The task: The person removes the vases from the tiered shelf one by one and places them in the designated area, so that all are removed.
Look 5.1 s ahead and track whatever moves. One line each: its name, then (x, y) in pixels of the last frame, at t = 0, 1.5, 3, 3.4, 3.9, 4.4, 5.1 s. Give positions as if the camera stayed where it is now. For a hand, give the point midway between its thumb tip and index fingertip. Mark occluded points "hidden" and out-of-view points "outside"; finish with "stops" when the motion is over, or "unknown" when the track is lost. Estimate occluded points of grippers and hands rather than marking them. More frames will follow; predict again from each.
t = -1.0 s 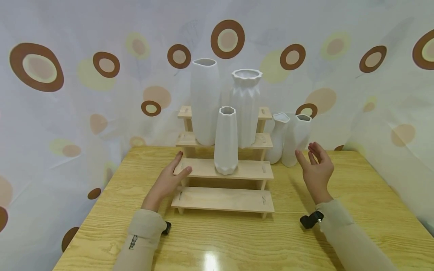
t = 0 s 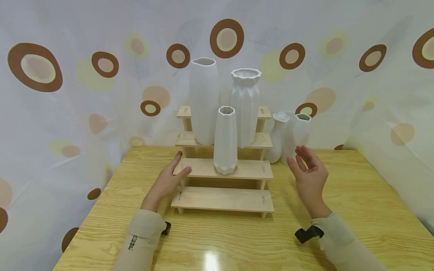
right hand: (296, 151) (283, 158) (263, 156) (257, 155) (250, 154) (244, 153) (237, 150)

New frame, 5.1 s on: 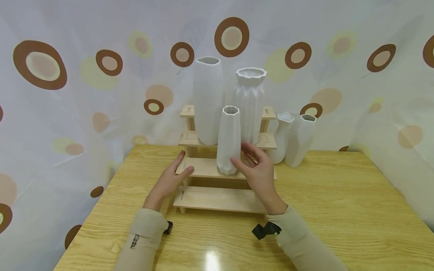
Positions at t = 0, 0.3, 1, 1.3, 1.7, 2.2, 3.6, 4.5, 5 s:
slim tapered faceted white vase: (229, 141) (229, 141) (229, 140) (229, 141) (233, 142) (238, 141) (276, 130) (297, 125) (299, 128)
right hand: (241, 150) (238, 148) (237, 150) (237, 150) (240, 151) (244, 150) (278, 141) (297, 134) (298, 135)

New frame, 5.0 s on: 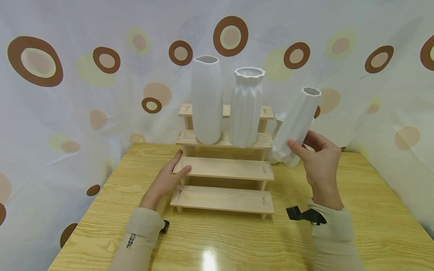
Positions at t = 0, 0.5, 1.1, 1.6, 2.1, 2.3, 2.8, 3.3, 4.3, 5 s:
slim tapered faceted white vase: (296, 128) (300, 129) (297, 133) (293, 137) (289, 139) (288, 141) (287, 143) (285, 145) (282, 149) (281, 150)
right hand: (296, 136) (299, 137) (296, 140) (293, 144) (290, 146) (290, 148) (288, 151) (287, 153) (285, 156) (283, 157)

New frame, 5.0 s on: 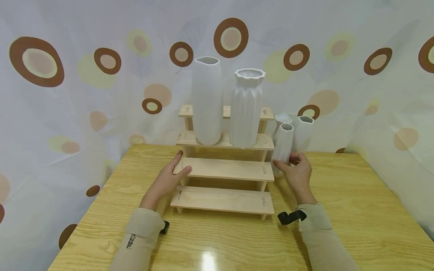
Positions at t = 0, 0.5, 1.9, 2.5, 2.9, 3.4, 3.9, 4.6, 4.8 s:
right hand: (283, 158) (282, 158) (282, 161) (283, 158) (285, 155) (288, 152) (288, 147) (289, 144) (288, 143)

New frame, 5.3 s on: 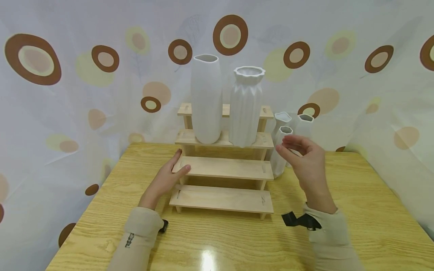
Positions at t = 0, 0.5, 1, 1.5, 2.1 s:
right hand: (282, 143) (277, 141) (274, 139) (270, 138) (263, 135)

